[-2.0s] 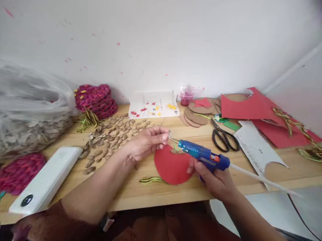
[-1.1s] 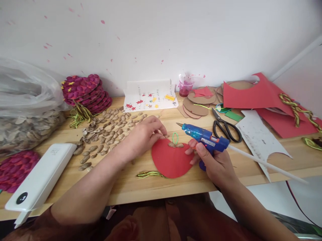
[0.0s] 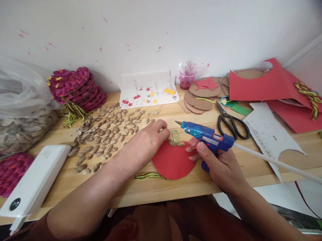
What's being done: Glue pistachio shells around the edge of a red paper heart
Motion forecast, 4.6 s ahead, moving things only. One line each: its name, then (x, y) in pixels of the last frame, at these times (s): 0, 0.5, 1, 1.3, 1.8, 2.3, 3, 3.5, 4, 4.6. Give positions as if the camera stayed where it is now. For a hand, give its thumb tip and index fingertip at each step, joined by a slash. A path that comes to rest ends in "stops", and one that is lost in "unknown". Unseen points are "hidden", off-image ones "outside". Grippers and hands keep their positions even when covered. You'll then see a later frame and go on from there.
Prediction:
red paper heart with tassel: (174, 161) (174, 161) (174, 161) (174, 161) (174, 161) (174, 161) (174, 161) (174, 160) (175, 169) (172, 164)
pistachio shell: hidden hidden (167, 139) hidden hidden hidden hidden (179, 139) stops
left hand: (163, 138)/(169, 142) (164, 138)/(170, 142) (162, 134)/(166, 138) (165, 137)/(170, 142) (165, 135)/(168, 143) (164, 137)/(167, 141) (160, 133)/(167, 132) (164, 176)/(162, 156) (147, 172)/(155, 160) (153, 176)/(153, 177)
right hand: (197, 142)/(191, 144) (197, 141)/(192, 145) (196, 142)/(191, 145) (197, 142)/(192, 146) (196, 141)/(191, 144) (195, 142)/(192, 142) (201, 137)/(193, 139) (199, 138)/(193, 142) stops

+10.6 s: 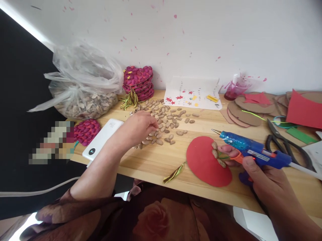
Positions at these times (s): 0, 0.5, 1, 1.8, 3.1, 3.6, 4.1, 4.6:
left hand: (154, 127)/(156, 130) (156, 133)/(157, 135) (161, 133)/(160, 135) (166, 135)/(166, 137) (163, 136)/(162, 138) stops

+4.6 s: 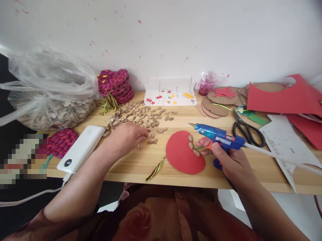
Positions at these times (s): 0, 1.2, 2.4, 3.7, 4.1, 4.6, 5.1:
blue hot glue gun: (219, 137) (221, 137) (226, 145) (223, 145) stops
pistachio shell: hidden (142, 133) (185, 129) stops
left hand: (144, 136)/(146, 137) (149, 135)/(149, 136) (185, 131)/(182, 129) stops
right hand: (211, 142)/(202, 142) (213, 143)/(204, 143) (218, 152)/(209, 155) (214, 151)/(208, 157) stops

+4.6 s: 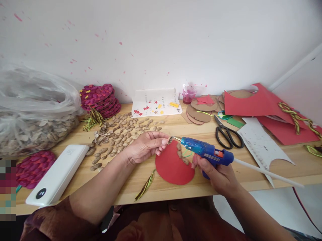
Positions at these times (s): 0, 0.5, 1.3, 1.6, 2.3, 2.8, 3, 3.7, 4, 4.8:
blue hot glue gun: (206, 151) (205, 151) (202, 155) (201, 154) (201, 154) (201, 154) (201, 154) (205, 142) (208, 141) (205, 140)
left hand: (170, 142)/(168, 140) (170, 141)/(168, 139) (168, 140)/(167, 138) (169, 140)/(168, 138) (169, 140)/(168, 137) (168, 140)/(167, 137) (169, 140)/(167, 137) (174, 140)/(175, 141) (173, 140)/(173, 143) (174, 140)/(173, 144)
right hand: (199, 158)/(195, 166) (199, 158)/(196, 166) (196, 163)/(192, 169) (195, 164)/(192, 168) (195, 164)/(192, 167) (195, 165)/(191, 167) (195, 164)/(190, 165) (198, 145)/(193, 148) (201, 145)/(195, 147) (197, 144)/(192, 146)

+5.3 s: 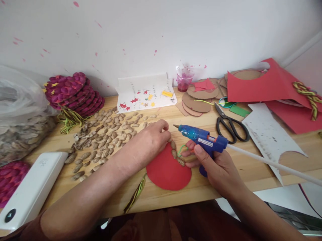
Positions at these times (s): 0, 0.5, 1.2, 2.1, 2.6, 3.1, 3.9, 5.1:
left hand: (168, 139)/(167, 144) (167, 139)/(166, 145) (167, 139)/(167, 142) (163, 138)/(167, 142) (157, 144)/(170, 140) (159, 152)/(171, 142) (162, 152)/(171, 142) (111, 141)/(106, 150)

